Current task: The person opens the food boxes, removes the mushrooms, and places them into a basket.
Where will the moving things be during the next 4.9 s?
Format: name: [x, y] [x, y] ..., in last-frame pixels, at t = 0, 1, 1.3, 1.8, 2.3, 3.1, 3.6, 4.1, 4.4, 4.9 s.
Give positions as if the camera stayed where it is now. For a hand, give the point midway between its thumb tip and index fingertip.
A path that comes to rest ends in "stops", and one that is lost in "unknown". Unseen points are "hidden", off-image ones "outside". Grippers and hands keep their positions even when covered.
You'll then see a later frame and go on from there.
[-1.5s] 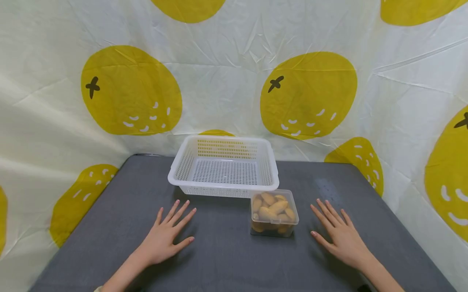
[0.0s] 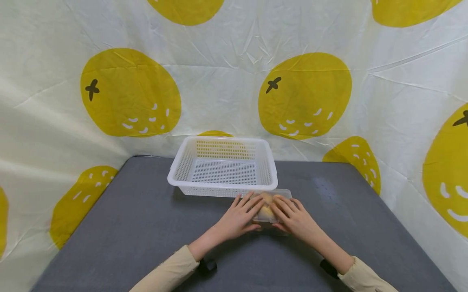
left hand: [268, 215] [268, 219] [268, 219] [268, 219] [267, 218] [257, 214] [259, 216] [272, 216] stops
right hand: [276, 216] [277, 221] [276, 222] [277, 222] [278, 218] [297, 212] [299, 195] [300, 184] [303, 184] [299, 202]

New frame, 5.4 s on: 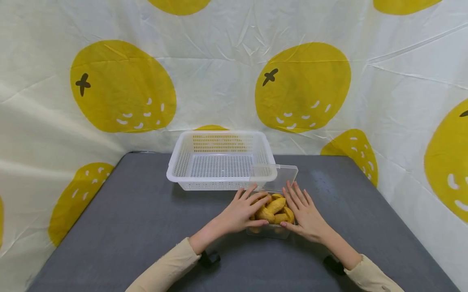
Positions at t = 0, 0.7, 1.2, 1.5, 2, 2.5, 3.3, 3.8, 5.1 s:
yellow-brown mushroom: [271, 209] [271, 209] [274, 202] [263, 193] [231, 180] [209, 160] [214, 145] [204, 169] [204, 169]
left hand: [273, 211] [272, 217] [272, 211] [262, 203] [233, 189] [210, 167] [218, 150] [216, 146] [253, 202]

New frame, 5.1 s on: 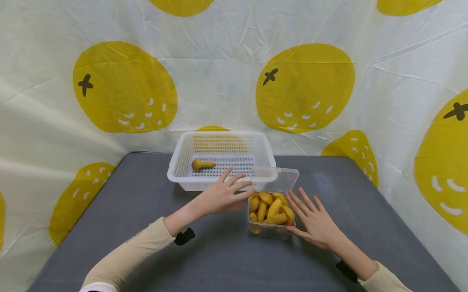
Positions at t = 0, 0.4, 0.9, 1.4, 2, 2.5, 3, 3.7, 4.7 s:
yellow-brown mushroom: [263, 206] [263, 206] [263, 206] [263, 206] [265, 209] [265, 209] [263, 209] [254, 194] [212, 164]
left hand: [254, 200] [269, 208] [275, 207] [273, 208] [271, 202] [272, 200] [273, 194] [256, 184] [216, 155]
right hand: [292, 214] [297, 225] [300, 239] stops

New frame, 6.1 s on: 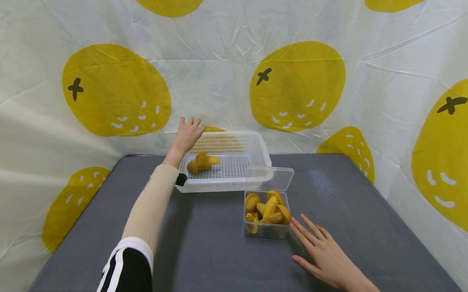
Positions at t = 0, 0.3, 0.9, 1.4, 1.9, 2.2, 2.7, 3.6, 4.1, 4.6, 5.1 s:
yellow-brown mushroom: [276, 217] [276, 217] [276, 217] [276, 217] [276, 217] [279, 217] [276, 216] [259, 201] [231, 184] [208, 159] [204, 143]
left hand: [204, 129] [207, 131] [226, 161] [244, 202] [277, 215] [291, 217] [284, 211] [271, 195] [241, 175] [215, 150] [211, 134]
right hand: [295, 242] [295, 242] [295, 240] [294, 241] [294, 242] [295, 243] [294, 241] [283, 211] stops

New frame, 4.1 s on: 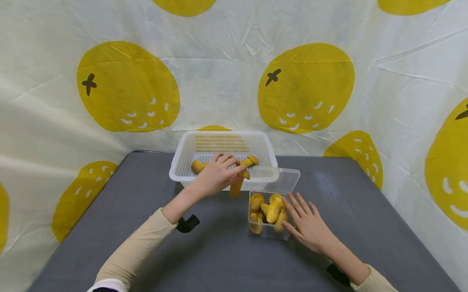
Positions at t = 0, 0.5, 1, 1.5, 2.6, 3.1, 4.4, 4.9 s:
yellow-brown mushroom: [238, 182] [216, 157] [212, 141] [211, 139] [202, 171] stops
left hand: [248, 175] [223, 149] [219, 133] [215, 129] [246, 176] [261, 206] [270, 208] [268, 204]

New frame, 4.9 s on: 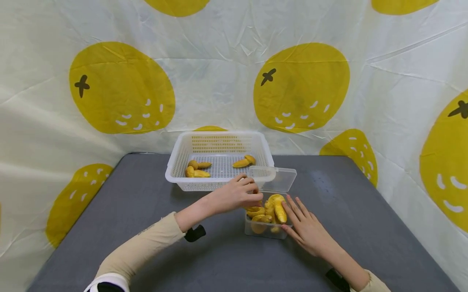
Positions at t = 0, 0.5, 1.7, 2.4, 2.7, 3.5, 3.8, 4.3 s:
yellow-brown mushroom: [255, 204] [231, 188] [214, 144] [208, 145] [221, 154] stops
left hand: [264, 205] [244, 185] [219, 134] [211, 128] [213, 132] [261, 210] [280, 219] [291, 220]
right hand: [287, 215] [287, 215] [287, 216] [288, 215] [287, 215] [290, 215] [296, 224] [298, 235]

